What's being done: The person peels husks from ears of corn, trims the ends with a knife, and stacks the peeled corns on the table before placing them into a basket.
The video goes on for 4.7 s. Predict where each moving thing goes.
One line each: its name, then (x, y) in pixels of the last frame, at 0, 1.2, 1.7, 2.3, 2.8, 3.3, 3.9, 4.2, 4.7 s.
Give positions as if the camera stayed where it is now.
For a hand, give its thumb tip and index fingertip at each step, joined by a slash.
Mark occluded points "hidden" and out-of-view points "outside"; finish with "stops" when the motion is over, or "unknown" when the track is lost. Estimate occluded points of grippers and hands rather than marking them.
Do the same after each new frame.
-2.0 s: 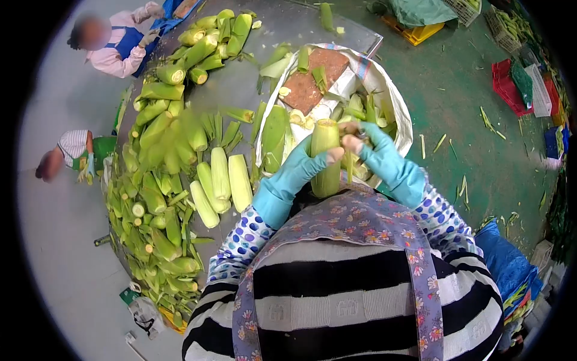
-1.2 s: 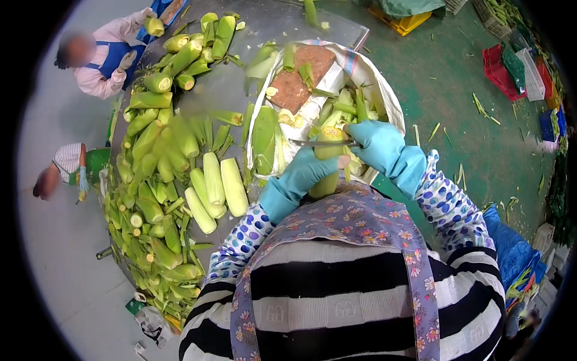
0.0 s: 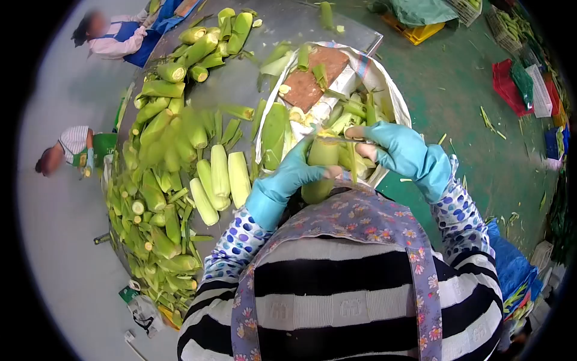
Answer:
ear of corn: (320, 167) (315, 173) (310, 174) (306, 165) (299, 157) (201, 186) stops
small knife: (343, 139) (318, 152) (325, 151) (334, 145) (359, 134) (349, 135) (312, 124) (303, 120) (319, 130)
ear of corn: (195, 127) (195, 127) (195, 127) (195, 127) (195, 127) (195, 127) (189, 120) (206, 114) (323, 108)
left hand: (329, 167)/(330, 138) (338, 178)/(340, 162) (333, 175)/(331, 156) (331, 162)/(319, 151) (318, 157)/(297, 144) (204, 164)/(193, 162) (204, 124)/(187, 129) (189, 102)/(208, 104) (307, 92)/(338, 92)
right hand: (367, 149)/(358, 132) (345, 162)/(341, 143) (351, 161)/(345, 141) (359, 156)/(355, 135) (378, 148)/(377, 135) (362, 148)/(362, 137) (325, 141)/(328, 127) (308, 134)/(307, 109) (341, 148)/(337, 102)

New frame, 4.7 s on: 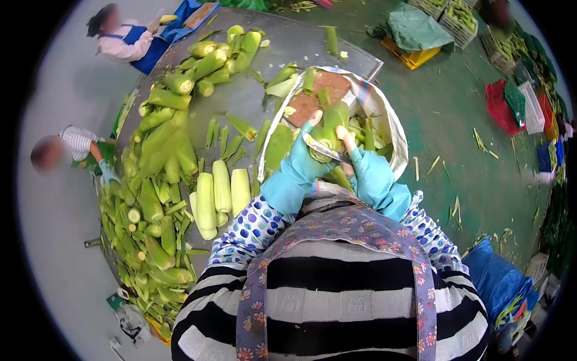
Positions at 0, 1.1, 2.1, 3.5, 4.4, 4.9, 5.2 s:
small knife: (326, 151) (330, 125) (357, 142) (346, 127) (338, 135) (333, 140) (331, 148)
ear of corn: (329, 131) (304, 162) (330, 159) (320, 145) (294, 139) (316, 152) (319, 155)
left hand: (315, 115)/(344, 116) (295, 174)/(313, 157) (335, 181)/(332, 149) (340, 161)/(327, 140) (265, 131)/(274, 129) (312, 141)/(310, 127) (323, 149)/(315, 132)
right hand: (345, 168)/(345, 126) (333, 145)/(326, 141) (345, 155)/(343, 142) (336, 138)/(340, 133) (394, 130)/(388, 130) (336, 156)/(335, 138) (340, 158)/(338, 144)

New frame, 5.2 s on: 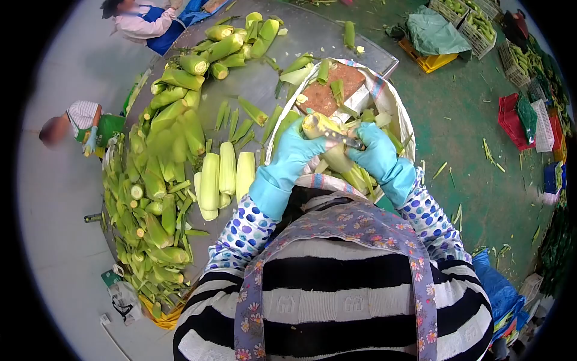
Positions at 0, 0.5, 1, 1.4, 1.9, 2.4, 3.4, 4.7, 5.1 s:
small knife: (341, 137) (342, 144) (340, 143) (376, 122) (339, 148) (376, 133) (361, 144) (389, 122) (350, 156)
ear of corn: (328, 143) (327, 147) (331, 152) (333, 152) (329, 152) (325, 152) (335, 153) (337, 152) (332, 173)
left hand: (333, 136)/(326, 120) (334, 134)/(326, 121) (338, 138)/(328, 125) (334, 136)/(329, 131) (330, 132)/(321, 131) (321, 126)/(319, 127) (339, 173)/(342, 137) (309, 140)/(326, 140) (351, 173)/(353, 157)
right hand: (349, 148)/(349, 134) (345, 159)/(346, 138) (350, 155)/(351, 143) (364, 137)/(366, 131) (353, 161)/(351, 149) (359, 144)/(360, 132) (351, 153)/(350, 138) (369, 136)/(361, 128) (365, 166)/(359, 140)

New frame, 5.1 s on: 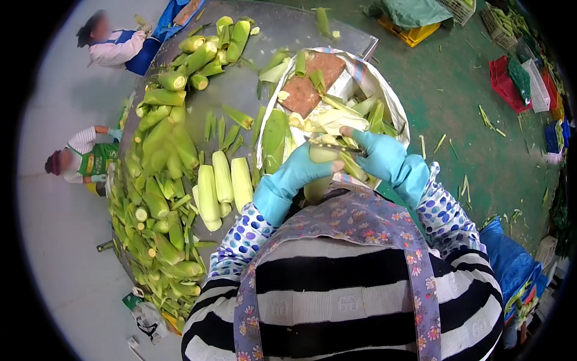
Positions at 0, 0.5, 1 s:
ear of corn: (321, 168) (336, 162) (344, 159)
left hand: (339, 165)/(341, 148) (353, 175)/(346, 154) (353, 178)/(348, 137)
right hand: (355, 156)/(345, 129) (350, 158)/(342, 137) (356, 122)/(340, 137)

